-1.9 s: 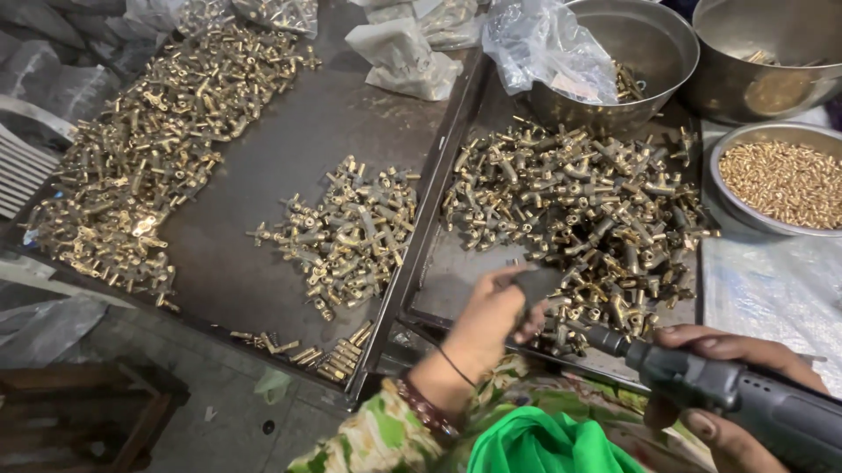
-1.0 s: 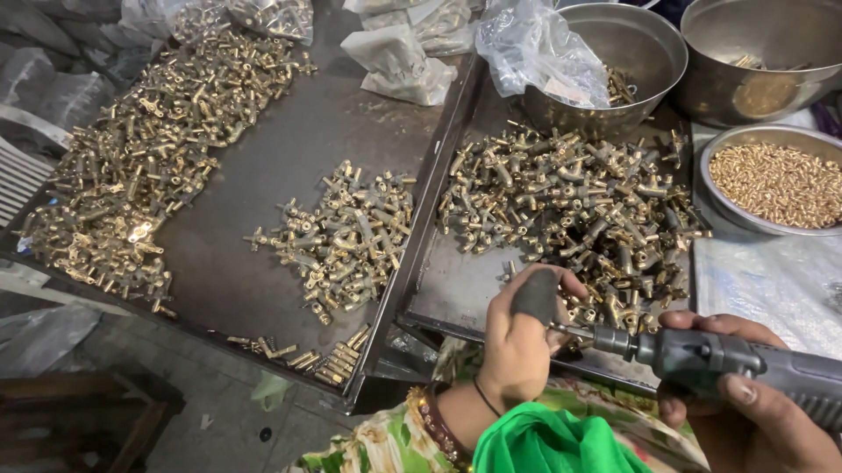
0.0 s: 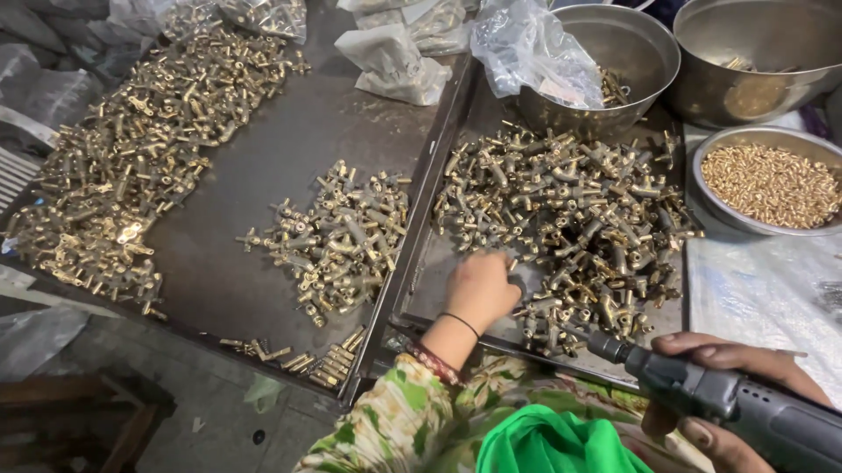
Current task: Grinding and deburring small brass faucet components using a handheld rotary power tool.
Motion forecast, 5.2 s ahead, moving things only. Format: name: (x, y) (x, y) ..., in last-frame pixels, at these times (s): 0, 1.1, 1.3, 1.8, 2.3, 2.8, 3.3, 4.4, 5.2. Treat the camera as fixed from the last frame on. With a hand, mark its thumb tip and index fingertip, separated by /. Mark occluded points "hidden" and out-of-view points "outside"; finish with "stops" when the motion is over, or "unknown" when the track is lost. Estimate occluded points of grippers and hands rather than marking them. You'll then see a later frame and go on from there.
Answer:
grey handheld rotary tool: (724, 397) (698, 437) (667, 446) (656, 441) (691, 431) (709, 425) (705, 411) (728, 359) (716, 378)
brass faucet fitting: (507, 267) (560, 325) (563, 328) (566, 328) (497, 293) (435, 260) (435, 260) (435, 260) (431, 253)
brass faucet fitting: hidden hidden hidden hidden hidden (510, 281) (548, 330) (564, 320) hidden
left hand: (512, 289)/(501, 269) (554, 276)/(575, 311) (562, 287)/(582, 315) (560, 288)/(578, 315) (512, 324)/(509, 306) (511, 265)/(517, 252) (551, 276)/(561, 309) (550, 285)/(579, 293) (455, 283)/(434, 256)
right hand: (683, 418)/(708, 359) (676, 429)/(670, 389) (687, 457)/(648, 434) (672, 469)/(647, 431) unknown

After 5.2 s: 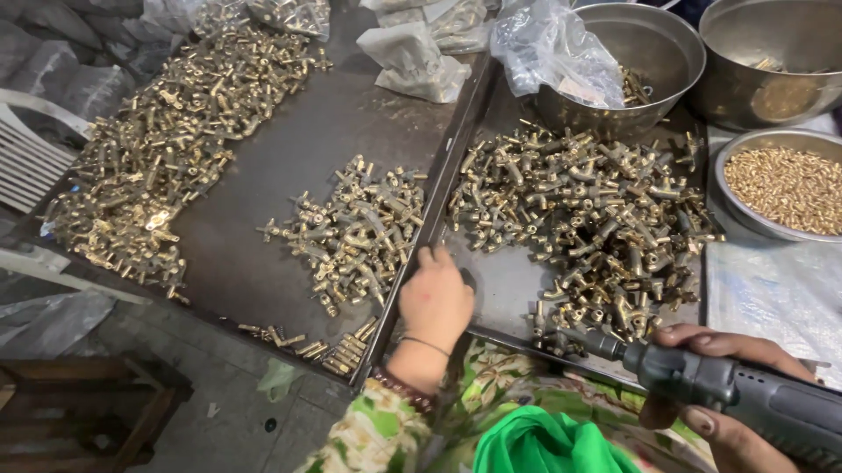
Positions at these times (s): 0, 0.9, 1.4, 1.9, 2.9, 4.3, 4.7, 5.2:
grey handheld rotary tool: (724, 384) (700, 403) (668, 402) (670, 393) (727, 402) (657, 437) (658, 435) (668, 438)
brass faucet fitting: (438, 252) (286, 307) stops
brass faucet fitting: hidden hidden hidden (454, 231) (564, 318) (565, 337) (402, 194) hidden
left hand: (462, 283)/(441, 256) (496, 250)/(484, 201) (468, 271)/(473, 232) (459, 254)/(457, 242) (564, 279)/(579, 314) (573, 301)/(589, 326) (451, 226)/(448, 211) (482, 253)/(497, 227)
right hand: (689, 408)/(700, 349) (663, 421)/(672, 361) (642, 422)/(649, 365) (643, 415)/(647, 364) (686, 423)/(713, 360) outside/(643, 446) (674, 464)/(649, 432) (681, 440)/(651, 403)

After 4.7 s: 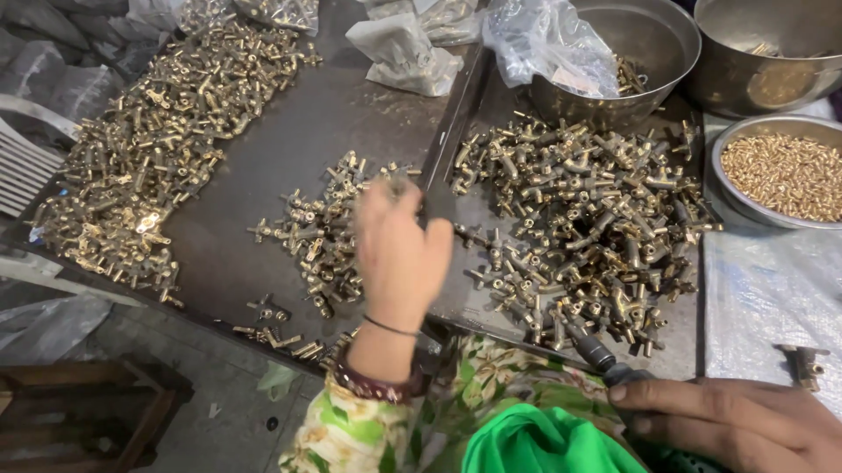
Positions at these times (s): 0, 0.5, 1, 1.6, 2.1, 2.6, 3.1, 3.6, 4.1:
grey handheld rotary tool: (658, 427) (670, 430) (710, 403) (734, 407) (748, 423) (716, 415) (723, 397) (730, 396) (729, 424)
brass faucet fitting: (468, 235) (486, 227) (551, 313) (554, 310) (564, 320) hidden hidden hidden hidden
brass faucet fitting: (496, 251) (496, 251) (496, 251) (496, 251) (496, 251) (507, 260) (514, 267) (559, 308) (563, 320)
left hand: (446, 219)/(443, 204) (480, 246)/(495, 219) (556, 256)/(581, 296) (557, 267)/(578, 301) (574, 283)/(600, 313) (488, 243)/(475, 228) (518, 236)/(522, 237) (561, 266)/(577, 305) (571, 279)/(586, 309)
right hand: (674, 456)/(648, 425) (683, 432)/(652, 395) (796, 413)/(797, 368) (685, 429)/(722, 365) (694, 437)/(726, 378) (704, 423)/(706, 369) (689, 425)/(698, 370) (687, 421)/(713, 358) (718, 427)/(719, 382)

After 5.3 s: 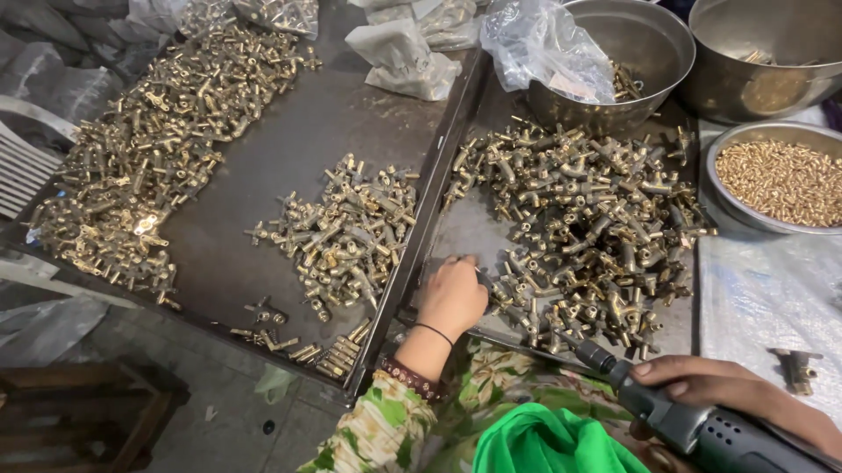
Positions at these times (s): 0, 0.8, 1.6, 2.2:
grey handheld rotary tool: (691, 426) (688, 420) (711, 405) (728, 400)
brass faucet fitting: hidden hidden (526, 307) (549, 307)
left hand: (472, 285)/(470, 268) (474, 275)/(481, 243) (521, 263)/(526, 273) (550, 264)/(574, 313)
right hand: (710, 439)/(675, 399) (695, 435)/(672, 392) (675, 428)/(691, 372) (684, 429)/(708, 362)

